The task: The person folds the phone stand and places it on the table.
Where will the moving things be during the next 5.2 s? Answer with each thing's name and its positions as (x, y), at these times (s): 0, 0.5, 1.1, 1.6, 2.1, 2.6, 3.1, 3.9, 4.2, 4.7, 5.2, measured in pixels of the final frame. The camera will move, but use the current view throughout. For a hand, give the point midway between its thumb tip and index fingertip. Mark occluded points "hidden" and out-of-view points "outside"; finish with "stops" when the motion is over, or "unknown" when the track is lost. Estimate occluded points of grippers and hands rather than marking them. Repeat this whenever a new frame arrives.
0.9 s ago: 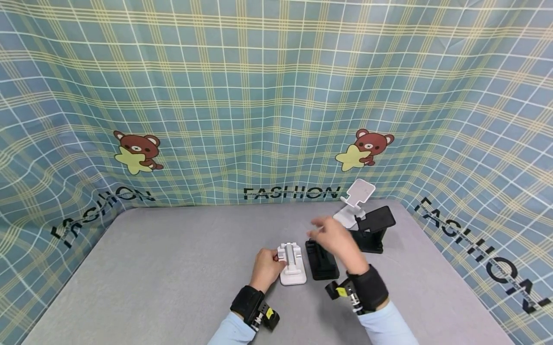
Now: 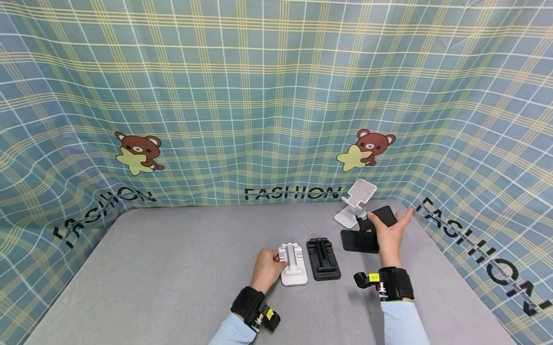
black folding phone stand: (368, 232) (369, 231) (378, 220) (346, 210) (304, 228) (286, 240) (282, 239) stops
left hand: (285, 265) (285, 265) (282, 258) (270, 219) (273, 219) (283, 225) (279, 224) (271, 227) stops
right hand: (394, 209) (382, 217) (391, 203) (353, 190) (305, 203) (281, 217) (280, 205) (272, 221) (270, 234) stops

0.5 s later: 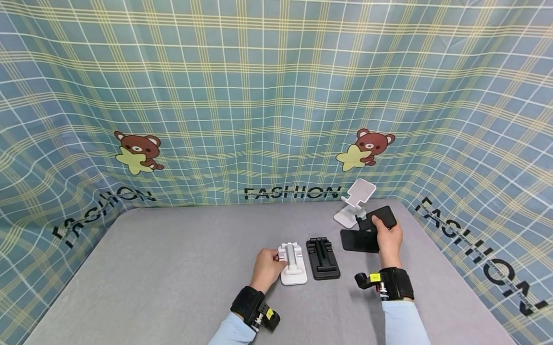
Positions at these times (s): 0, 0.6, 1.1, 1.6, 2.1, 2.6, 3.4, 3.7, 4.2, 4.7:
black folding phone stand: (369, 231) (378, 219) (346, 210) (304, 228) (286, 240) (282, 239) stops
left hand: (285, 265) (282, 257) (270, 218) (273, 218) (282, 225) (278, 224) (271, 226) stops
right hand: (382, 216) (391, 202) (352, 190) (305, 202) (281, 216) (280, 205) (272, 221) (270, 233) stops

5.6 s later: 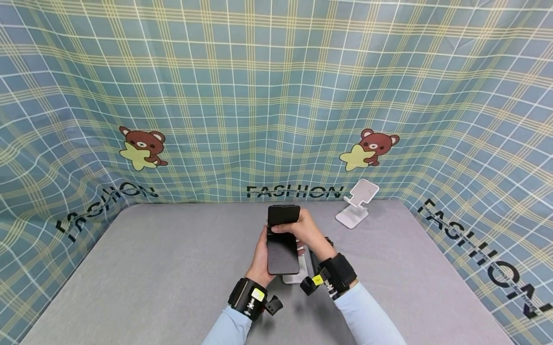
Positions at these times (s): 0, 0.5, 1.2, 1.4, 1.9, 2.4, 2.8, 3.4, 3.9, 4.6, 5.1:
black folding phone stand: (283, 240) (281, 239) (282, 243) (281, 243) (281, 247) (280, 249) (277, 252) (272, 245) stops
left hand: (276, 226) (278, 223) (279, 225) (279, 225) (277, 227) (275, 228) (272, 231) (271, 224) (272, 224) (268, 224) (266, 222)
right hand: (273, 223) (302, 190) (270, 214) (269, 216) (273, 220) (276, 226) (274, 236) (274, 261) (274, 265) (272, 251) (291, 227)

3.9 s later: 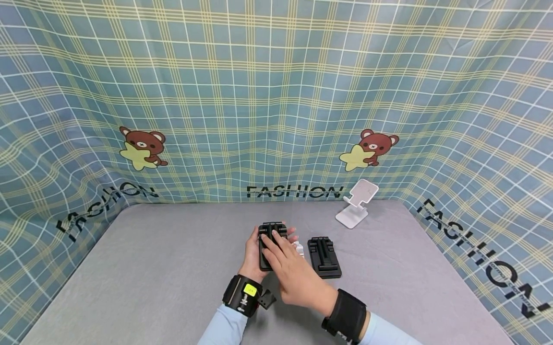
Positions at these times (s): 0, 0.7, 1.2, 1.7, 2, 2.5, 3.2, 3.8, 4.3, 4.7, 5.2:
black folding phone stand: (273, 245) (272, 245) (272, 243) (273, 242) (276, 236) (276, 235) (264, 255) (263, 261) stops
left hand: (272, 224) (269, 224) (266, 222) (267, 219) (258, 220) (265, 230) (256, 255) (253, 261) stops
right hand: (274, 264) (273, 251) (291, 227) (283, 239) (287, 231) (286, 233) (274, 251) (273, 257) (272, 258) (272, 259) (271, 263)

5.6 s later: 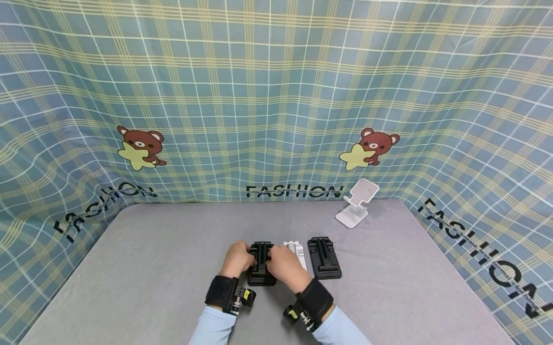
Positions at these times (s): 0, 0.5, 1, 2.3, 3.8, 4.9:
white folding phone stand: (357, 203) (357, 203) (357, 203) (350, 190) (279, 228) (280, 230)
left hand: (253, 259) (251, 257) (251, 257) (241, 231) (268, 221) (271, 221)
right hand: (270, 263) (329, 190) (376, 192) (358, 181) (285, 214) (285, 206)

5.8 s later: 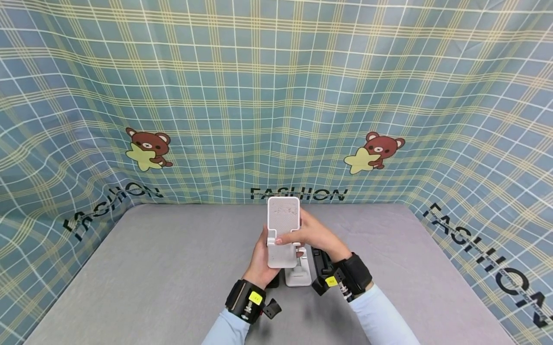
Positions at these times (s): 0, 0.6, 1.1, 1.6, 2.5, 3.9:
right hand: (277, 226) (276, 225) (275, 223) (274, 219) (274, 217) (266, 198)

